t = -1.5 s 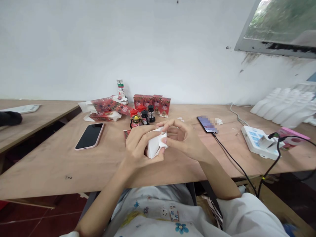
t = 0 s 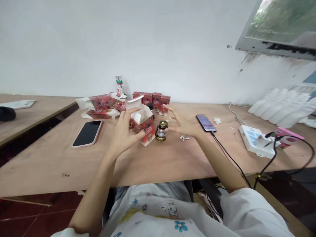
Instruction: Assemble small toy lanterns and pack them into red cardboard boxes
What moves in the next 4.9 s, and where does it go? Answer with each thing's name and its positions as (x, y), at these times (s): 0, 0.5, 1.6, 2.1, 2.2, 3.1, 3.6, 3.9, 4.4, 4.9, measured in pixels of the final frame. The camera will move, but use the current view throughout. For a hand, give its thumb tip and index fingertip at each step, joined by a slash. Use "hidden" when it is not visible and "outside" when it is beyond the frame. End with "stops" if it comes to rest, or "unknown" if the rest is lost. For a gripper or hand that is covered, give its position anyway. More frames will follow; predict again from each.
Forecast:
red cardboard box: (144, 126) (146, 128) (148, 133) (148, 134) (149, 136) (147, 138) (149, 139) (174, 107) (172, 107) (171, 105)
gold toy lantern: (161, 131) (164, 129) (152, 121) hidden hidden hidden hidden hidden hidden hidden
left hand: (143, 131)/(140, 110) (149, 133)/(145, 116) (152, 137)/(148, 117) (151, 138)/(157, 120) (151, 139)/(157, 119) (156, 137)/(155, 124) (117, 113)/(117, 114) (132, 124)/(128, 121) (139, 128)/(131, 121) (140, 128)/(132, 123)
right hand: (164, 133)/(162, 108) (165, 134)/(164, 121) (152, 128)/(154, 120) (163, 118)/(162, 109) (161, 121)/(159, 109) (157, 129)/(150, 125) (152, 141)/(151, 135) (175, 104)/(181, 89) (170, 106)/(172, 98) (169, 105)/(175, 94)

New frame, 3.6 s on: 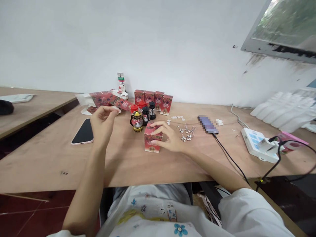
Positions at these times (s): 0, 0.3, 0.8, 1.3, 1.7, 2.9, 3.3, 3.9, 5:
red cardboard box: (153, 140) (179, 106) (175, 107) stops
gold toy lantern: (137, 121) (137, 121) (137, 121) (135, 120) (146, 122) (154, 136) stops
left hand: (118, 111)/(118, 112) (133, 123)/(129, 119) (140, 127)/(132, 120) (140, 127)/(132, 122) (146, 128)/(138, 119) (158, 140)/(158, 129) stops
right hand: (153, 141)/(153, 135) (177, 104)/(185, 88) (172, 105)/(174, 97) (170, 105)/(177, 94) (180, 129)/(180, 128) (160, 134)/(160, 132) (164, 130)/(162, 127) (182, 129)/(181, 131) (175, 132)/(177, 133)

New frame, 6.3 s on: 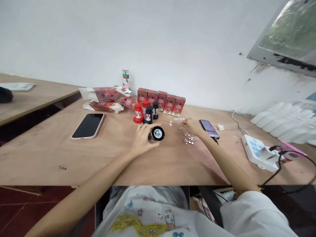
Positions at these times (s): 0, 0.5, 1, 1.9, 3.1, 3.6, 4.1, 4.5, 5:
gold toy lantern: (157, 134) (157, 134) (157, 135) (155, 131) (154, 131) (155, 131) (155, 132) (152, 129) (150, 127)
left hand: (157, 139)/(159, 126) (157, 140)/(160, 127) (157, 140)/(159, 126) (157, 138)/(157, 123) (156, 136)/(156, 123) (157, 138)/(156, 124) (157, 138)/(156, 123) (157, 135)/(153, 120) (156, 132)/(152, 120)
right hand: (182, 124)/(180, 126) (180, 129)/(180, 131) (160, 131)/(160, 132) unknown

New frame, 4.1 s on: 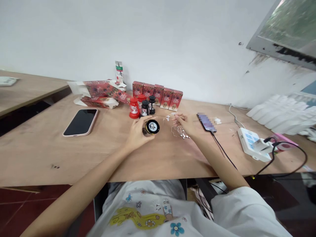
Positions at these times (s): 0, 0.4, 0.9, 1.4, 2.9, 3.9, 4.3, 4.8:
gold toy lantern: (151, 127) (148, 124) stops
white battery cover: hidden hidden hidden hidden (159, 113) (153, 120) (150, 122) (150, 123)
left hand: (154, 133)/(153, 118) (154, 131)/(149, 116) (152, 128)/(148, 115) (151, 127)/(147, 115) (151, 128)/(150, 116) stops
right hand: (174, 115)/(175, 117) (165, 124)/(166, 124) (167, 126)/(166, 129) (176, 113)/(173, 111) (160, 110)/(158, 109) (152, 117)/(157, 118) (151, 122)/(150, 122) (153, 126)/(150, 126)

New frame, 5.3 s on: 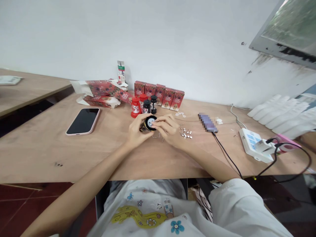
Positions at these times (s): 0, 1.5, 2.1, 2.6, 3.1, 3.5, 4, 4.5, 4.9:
gold toy lantern: (149, 123) (150, 121) (144, 116) (141, 113) (138, 112) (139, 112) (139, 112) (150, 121) (150, 123)
white battery cover: (152, 122) (151, 121) (145, 116) (141, 113) (132, 108) (132, 107) (136, 109) (151, 121) (152, 123)
left hand: (153, 129)/(152, 116) (151, 127)/(150, 122) (149, 123)/(142, 116) (149, 121)/(137, 114) (141, 116)/(127, 109) (141, 115)/(128, 109) (145, 118)/(131, 111) (154, 129)/(149, 124) (155, 131)/(151, 125)
right hand: (154, 126)/(151, 126) (163, 113)/(165, 111) (169, 119)/(168, 118) (170, 118)/(169, 119) (171, 116)/(170, 118) (172, 117)/(170, 116) (172, 115)/(171, 115) (160, 116)/(160, 114) (155, 119)/(153, 119)

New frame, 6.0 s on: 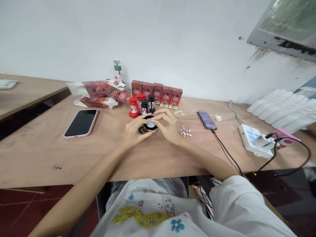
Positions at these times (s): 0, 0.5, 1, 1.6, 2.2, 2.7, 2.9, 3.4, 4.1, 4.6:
gold toy lantern: (148, 125) (149, 125) (126, 111) (121, 110) (136, 118) (144, 123) (145, 123) (145, 123) (145, 124) (147, 118)
bent wire handle: hidden hidden (150, 133) (150, 127) (151, 126) (155, 128) (156, 128) (156, 129) (157, 129) (164, 119)
left hand: (155, 131)/(151, 125) (154, 132)/(150, 120) (125, 107)/(113, 102) (110, 107)/(117, 108) (135, 112)/(130, 113) (145, 117)/(140, 115) (145, 116)/(142, 117) (145, 117)/(141, 117) (146, 117)/(142, 117) (149, 121)/(140, 115)
right hand: (153, 119)/(152, 122) (150, 124)/(155, 122) (149, 136)/(153, 129) (153, 130)/(153, 132) (152, 130)/(154, 120) (156, 130)/(157, 117) (156, 131)/(157, 118) (156, 132)/(156, 119) (156, 133)/(156, 120) (163, 124)/(161, 114)

